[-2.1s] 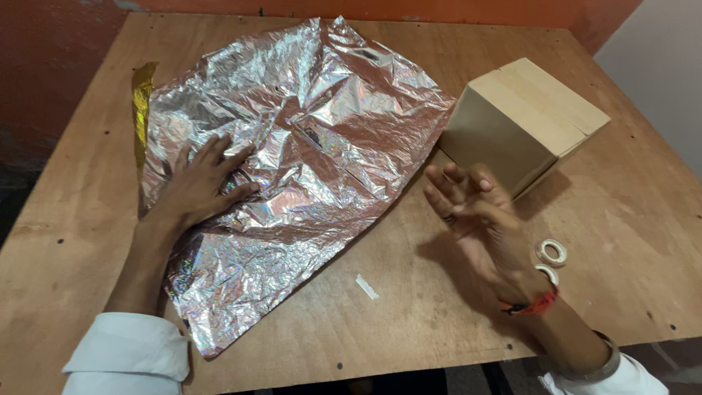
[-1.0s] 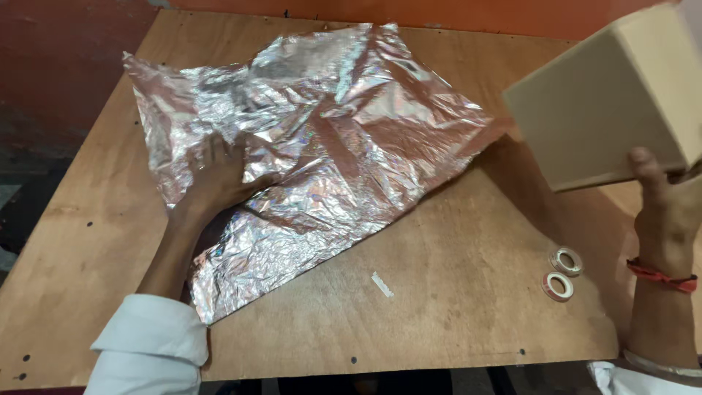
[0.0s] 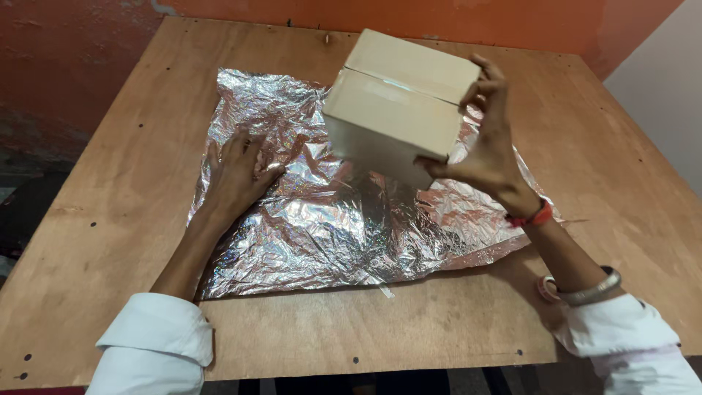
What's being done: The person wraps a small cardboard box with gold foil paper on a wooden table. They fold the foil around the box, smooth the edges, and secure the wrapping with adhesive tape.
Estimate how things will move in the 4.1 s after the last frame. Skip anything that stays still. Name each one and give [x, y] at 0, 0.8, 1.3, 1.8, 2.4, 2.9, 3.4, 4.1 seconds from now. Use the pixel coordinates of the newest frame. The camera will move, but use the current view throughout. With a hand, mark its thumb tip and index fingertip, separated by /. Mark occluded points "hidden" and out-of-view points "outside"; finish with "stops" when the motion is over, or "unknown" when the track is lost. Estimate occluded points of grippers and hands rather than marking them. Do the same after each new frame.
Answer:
small cardboard box: [400, 108] [372, 124] [366, 131] [387, 121] [388, 135] [377, 127] [379, 98] [381, 100]
gold and silver foil wrapping paper: [356, 203] [363, 207] [363, 207] [363, 207] [363, 207] [375, 196] [393, 157] [407, 190]
left hand: [279, 171]/[262, 139] [336, 173]/[308, 117] [313, 157]/[314, 118] [348, 175]/[333, 120] [317, 182]/[291, 149] [238, 171]/[228, 164] [341, 249]/[332, 228] [322, 161]/[332, 122]
right hand: [421, 162]/[467, 91] [441, 115]/[396, 134] [410, 169]/[410, 196] [450, 145]/[416, 145] [457, 148]/[448, 117] [420, 151]/[414, 111] [439, 93]/[408, 81] [454, 125]/[411, 106]

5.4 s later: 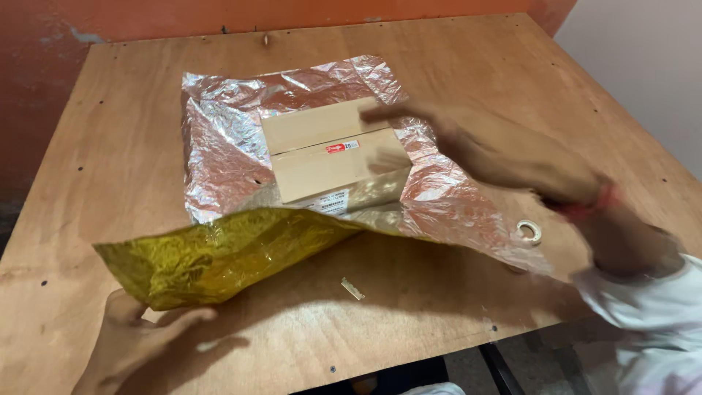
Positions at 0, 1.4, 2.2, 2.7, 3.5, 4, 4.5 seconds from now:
small cardboard box: [337, 159] [337, 159] [337, 159] [298, 117] hidden hidden hidden
gold and silver foil wrapping paper: [313, 208] [313, 164] [309, 163] [304, 165] [333, 156] [351, 140] [356, 151]
left hand: [213, 313]/[208, 283] [344, 223]/[323, 163] [195, 120]/[200, 148] [228, 159]/[257, 161] [319, 241]/[354, 214] [472, 306]/[502, 237] [340, 134]/[330, 40]
right hand: [429, 158]/[381, 108] [380, 147]/[364, 133] [336, 193]/[323, 155] [365, 161]/[349, 146] [354, 133]/[332, 98] [366, 114]/[342, 85] [367, 124]/[345, 111]

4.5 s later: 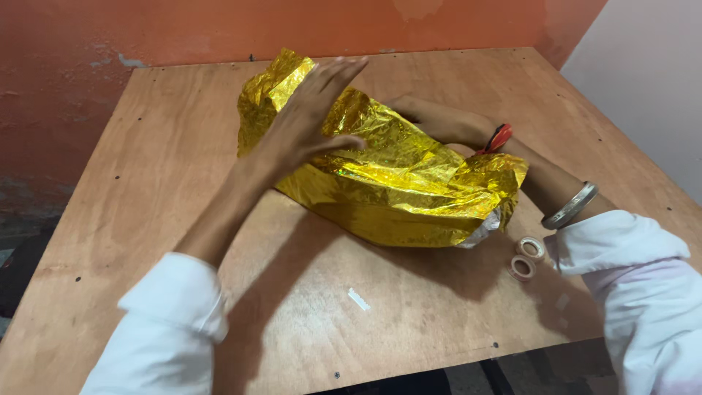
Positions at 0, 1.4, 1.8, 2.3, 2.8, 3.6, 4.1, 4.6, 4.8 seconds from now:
gold and silver foil wrapping paper: [375, 162] [338, 174] [335, 175] [337, 177] [336, 180] [334, 179] [342, 176] [339, 182] [337, 179]
left hand: [362, 147]/[360, 67] [328, 128]/[306, 122] stops
right hand: [385, 140]/[367, 128] [460, 230]/[444, 183] [482, 217]/[480, 209] [467, 223]/[459, 216] [486, 186]/[479, 180] [475, 122]/[465, 138] [479, 120]/[472, 125] [488, 101]/[490, 97] [384, 196]/[382, 159]

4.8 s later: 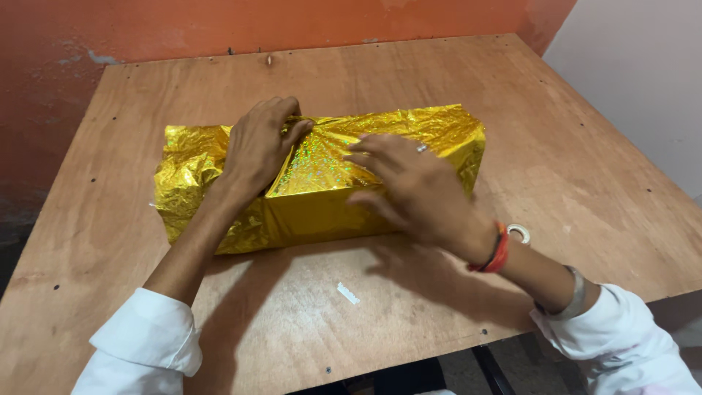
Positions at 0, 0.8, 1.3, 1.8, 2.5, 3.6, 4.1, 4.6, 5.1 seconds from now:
gold and silver foil wrapping paper: [321, 176] [358, 171] [358, 171] [350, 166] [349, 174] [343, 174] [346, 171] stops
left hand: [311, 126]/[289, 123] [323, 178]/[325, 171] [333, 212]/[321, 166] [359, 186]/[361, 158] [345, 187]/[342, 154] [290, 176]/[305, 156] [249, 222]/[245, 210] [337, 178]/[326, 160] [348, 182]/[328, 160]
right hand: [368, 191]/[364, 154] [372, 114]/[349, 110] [336, 143]/[349, 133] [351, 139]/[341, 121] [373, 196]/[336, 153] [365, 188]/[340, 159] [361, 186]/[346, 154] [360, 162]/[352, 147] [365, 137]/[355, 130]

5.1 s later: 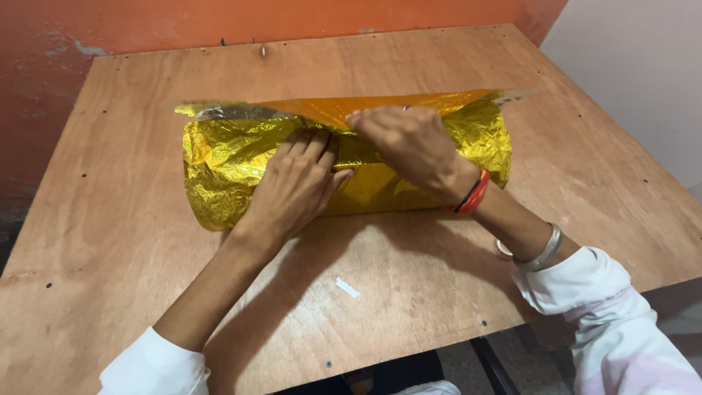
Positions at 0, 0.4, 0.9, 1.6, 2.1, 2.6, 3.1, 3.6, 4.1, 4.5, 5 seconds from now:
gold and silver foil wrapping paper: [347, 156] [343, 158] [339, 158] [343, 159] [330, 159] [329, 159] [325, 154] [351, 147] [349, 148] [340, 152] [341, 154]
left hand: [347, 172]/[327, 148] [350, 180]/[327, 143] [314, 173]/[314, 142] [185, 175]/[206, 151] [351, 178]/[356, 135] [334, 175]/[342, 149] [322, 174]/[335, 151] [324, 168]/[338, 150] [320, 169]/[333, 147] stops
right hand: [366, 125]/[356, 117] [369, 165]/[353, 142] [358, 180]/[352, 146] [359, 176]/[348, 145] [369, 165]/[357, 151] [386, 164]/[374, 139] [523, 188]/[519, 171] [651, 267]/[646, 258] [639, 245]/[631, 241] [574, 204]/[574, 211] [583, 204]/[581, 202]

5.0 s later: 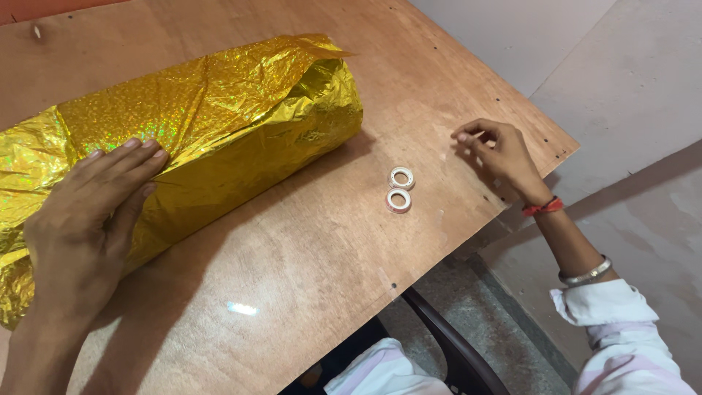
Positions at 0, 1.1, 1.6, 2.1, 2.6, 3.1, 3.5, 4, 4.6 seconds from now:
gold and silver foil wrapping paper: [175, 156] [174, 155] [168, 155] [166, 154] [161, 167] [161, 167] [155, 168] stops
piece of clear adhesive tape: [448, 154] [450, 159] [443, 164] [429, 171] [323, 233] [240, 196] [230, 184] [206, 211] [199, 210]
left hand: [150, 182]/[158, 153] [155, 183]/[162, 151] [156, 181]/[166, 150] [159, 183]/[170, 152] [168, 187]/[174, 155] [167, 188]/[176, 155] [166, 184]/[170, 160] [166, 187]/[108, 126] [161, 190]/[79, 112]
right hand: [458, 139]/[456, 137] [451, 152]/[450, 159] [441, 149]/[443, 157] [432, 173]/[438, 170] [332, 220]/[339, 203] [230, 180]/[230, 176] [210, 158]/[216, 166] [193, 186]/[188, 194] [187, 176]/[189, 195]

